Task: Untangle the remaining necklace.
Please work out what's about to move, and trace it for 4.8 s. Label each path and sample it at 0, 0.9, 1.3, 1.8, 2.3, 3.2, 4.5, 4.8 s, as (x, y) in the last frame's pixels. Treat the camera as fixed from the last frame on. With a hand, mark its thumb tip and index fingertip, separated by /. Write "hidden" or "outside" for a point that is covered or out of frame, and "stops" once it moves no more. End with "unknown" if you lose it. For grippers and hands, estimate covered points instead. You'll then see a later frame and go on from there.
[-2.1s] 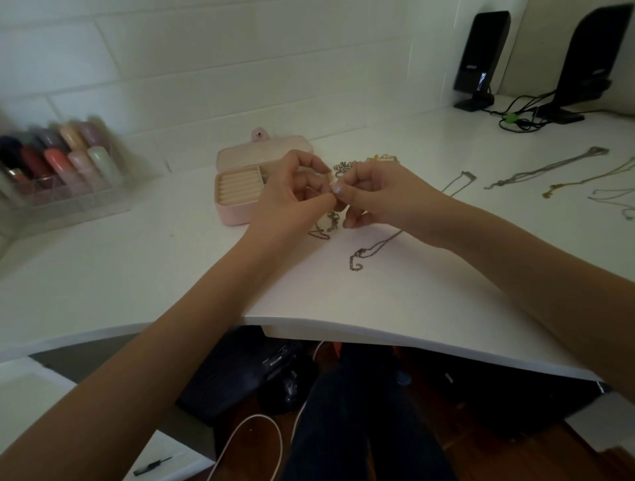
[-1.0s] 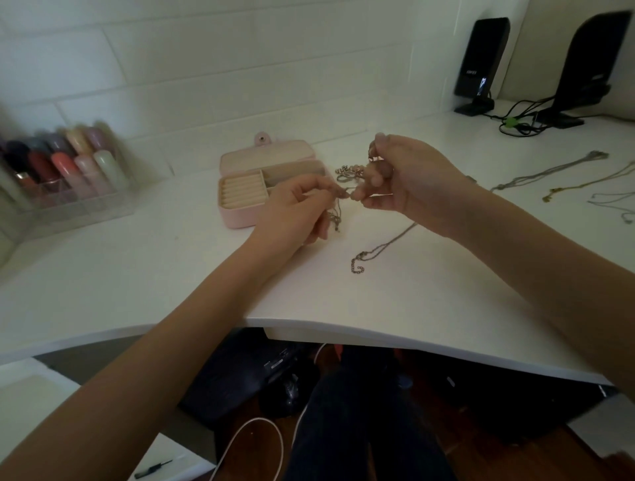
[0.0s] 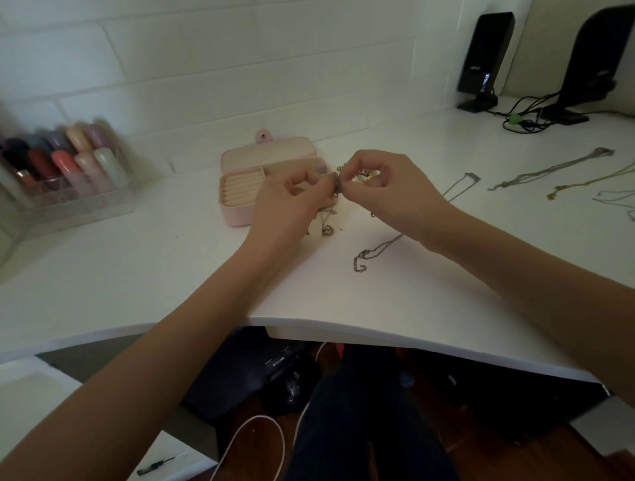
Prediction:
silver chain necklace with pendant: (332, 203) (336, 211) (335, 210) (322, 206) (338, 206) (342, 186) (393, 219) (404, 176)
left hand: (333, 181)/(333, 195) (297, 170)/(304, 179) (286, 149)/(303, 168) (258, 134)/(299, 165) (330, 166)/(350, 169) (291, 170)/(302, 177) (289, 165)/(291, 183) (275, 158)/(272, 173)
right hand: (341, 185)/(342, 189) (336, 183)/(375, 181) (332, 167)/(344, 209) (345, 188)/(380, 228) (332, 197)/(330, 168) (380, 133)/(374, 152) (398, 118)/(383, 126) (392, 144)/(383, 153)

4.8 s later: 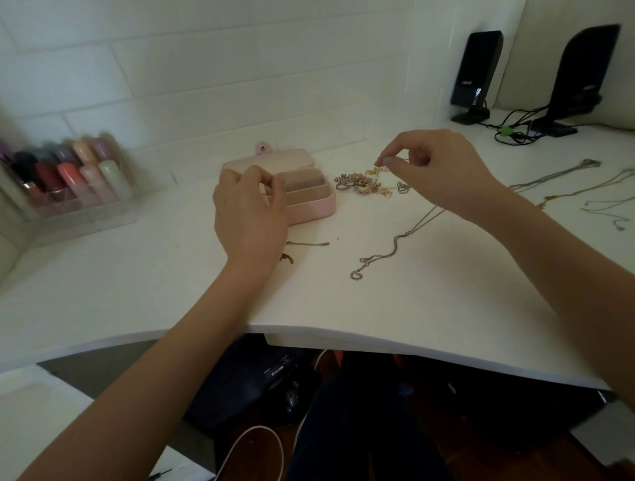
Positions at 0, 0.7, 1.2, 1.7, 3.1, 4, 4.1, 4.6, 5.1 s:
silver chain necklace with pendant: (399, 187) (367, 224) (353, 227) (319, 231) (412, 195) (443, 192) (437, 187) (419, 194) (443, 147)
left hand: (274, 171)/(271, 185) (348, 190)/(349, 193) (264, 152)/(290, 181) (263, 150)/(285, 176) (261, 195)/(262, 219) (258, 192)/(248, 212) (297, 181)/(292, 188) (390, 155)/(409, 160) (389, 168)/(394, 184)
right hand: (386, 157)/(378, 166) (339, 186)/(333, 187) (382, 219)/(379, 218) (331, 238)/(330, 231) (534, 133)/(531, 120) (449, 125)/(449, 124) (425, 140)/(423, 134) (413, 138)/(404, 132) (511, 112)/(501, 103)

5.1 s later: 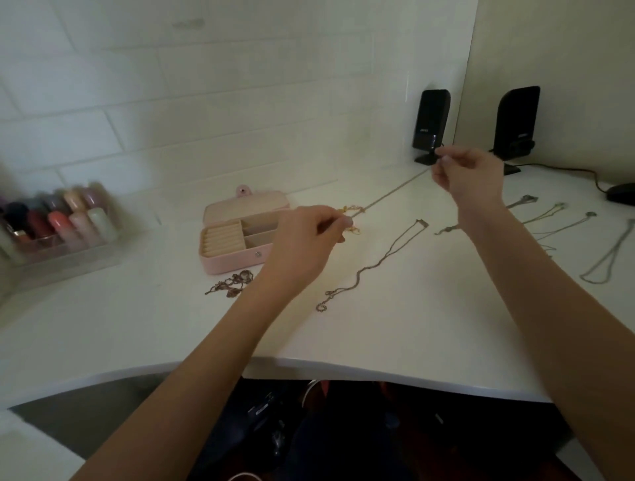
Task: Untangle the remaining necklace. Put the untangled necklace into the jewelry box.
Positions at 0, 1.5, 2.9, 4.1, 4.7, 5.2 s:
silver chain necklace with pendant: (385, 195) (402, 293) (392, 283) stops
silver necklace with round pendant: (236, 281) (236, 281) (173, 261) (220, 240) (224, 221) (240, 205)
left hand: (345, 212)/(351, 225) (369, 308)/(350, 259) (158, 288)/(151, 296) (162, 238)/(177, 241) (225, 225)/(227, 228) (216, 240)/(218, 247)
right hand: (447, 162)/(439, 154) (382, 255)/(382, 230) (190, 223)/(188, 227) (248, 178)/(242, 172) (228, 190)/(224, 182) (273, 153)/(268, 145)

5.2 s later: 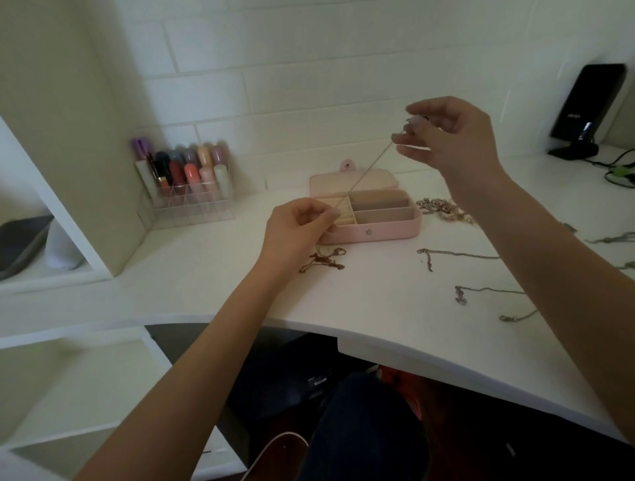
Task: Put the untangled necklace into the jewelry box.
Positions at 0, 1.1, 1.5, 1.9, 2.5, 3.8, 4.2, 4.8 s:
silver necklace with round pendant: (362, 177) (347, 192) (356, 172) (369, 174) (469, 180) outside (624, 333) (624, 333)
left hand: (335, 209)/(334, 217) (329, 207)/(334, 199) (302, 218)/(313, 214) (379, 190)/(370, 169) (402, 224)/(409, 218) (628, 344)/outside (414, 234)/(438, 228) (297, 256)/(302, 245)
right hand: (413, 122)/(408, 113) (372, 169)/(359, 164) (411, 131)/(402, 125) (367, 133)/(360, 124) (533, 147)/(523, 134) outside (532, 256)/(511, 238) (324, 247)/(321, 253)

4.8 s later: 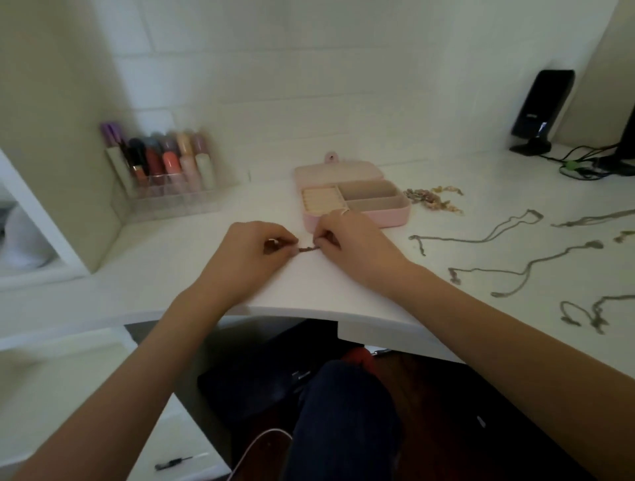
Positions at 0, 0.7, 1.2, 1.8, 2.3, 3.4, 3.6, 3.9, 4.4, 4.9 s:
thin necklace with small charm: (306, 249) (281, 239) (272, 238) (277, 251) (297, 250) (308, 214) (306, 254) (311, 237) stops
left hand: (295, 244)/(299, 234) (264, 201)/(271, 233) (196, 194)/(206, 216) (259, 193)/(274, 220) (293, 228)/(298, 215) (228, 205)/(239, 210) (232, 232)/(238, 234) (243, 236)/(247, 228) (318, 241)/(300, 192) (432, 182)/(442, 183)
right hand: (321, 235)/(317, 242) (284, 233)/(287, 236) (307, 201)/(305, 225) (285, 225)/(285, 217) (293, 205)/(284, 198) (381, 188)/(380, 192) (369, 221)/(368, 222) (377, 218)/(363, 214) (411, 180)/(391, 193) (442, 209)/(439, 205)

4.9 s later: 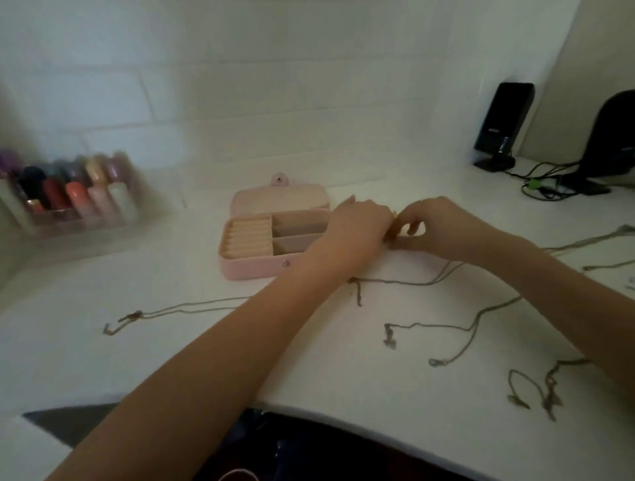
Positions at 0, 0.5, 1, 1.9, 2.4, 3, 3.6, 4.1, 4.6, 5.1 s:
pale beaded bracelet: hidden (404, 224) (453, 219) (448, 225) (444, 228) (444, 228) (444, 228) hidden hidden hidden
red cord bracelet tangled with gold chain: hidden (394, 238) (402, 234) (388, 225) (402, 215) (406, 222) (398, 209) (392, 212) (390, 209) (394, 214)
left hand: (375, 215)/(388, 213) (382, 234)/(374, 223) (412, 255)/(408, 259) (392, 190)/(384, 186) (386, 187)/(391, 186) (407, 226)/(414, 216) (382, 195)/(396, 214) (373, 197)/(388, 196) (380, 202)/(387, 199) (376, 197)/(391, 201)
right hand: (388, 243)/(386, 238) (412, 178)/(413, 181) (440, 190)/(442, 190) (392, 204)/(389, 202) (397, 193)/(397, 194) (406, 169)/(400, 168) (404, 169)/(400, 161) (392, 195)/(386, 194) (385, 200)/(386, 204) (395, 184)/(398, 187)

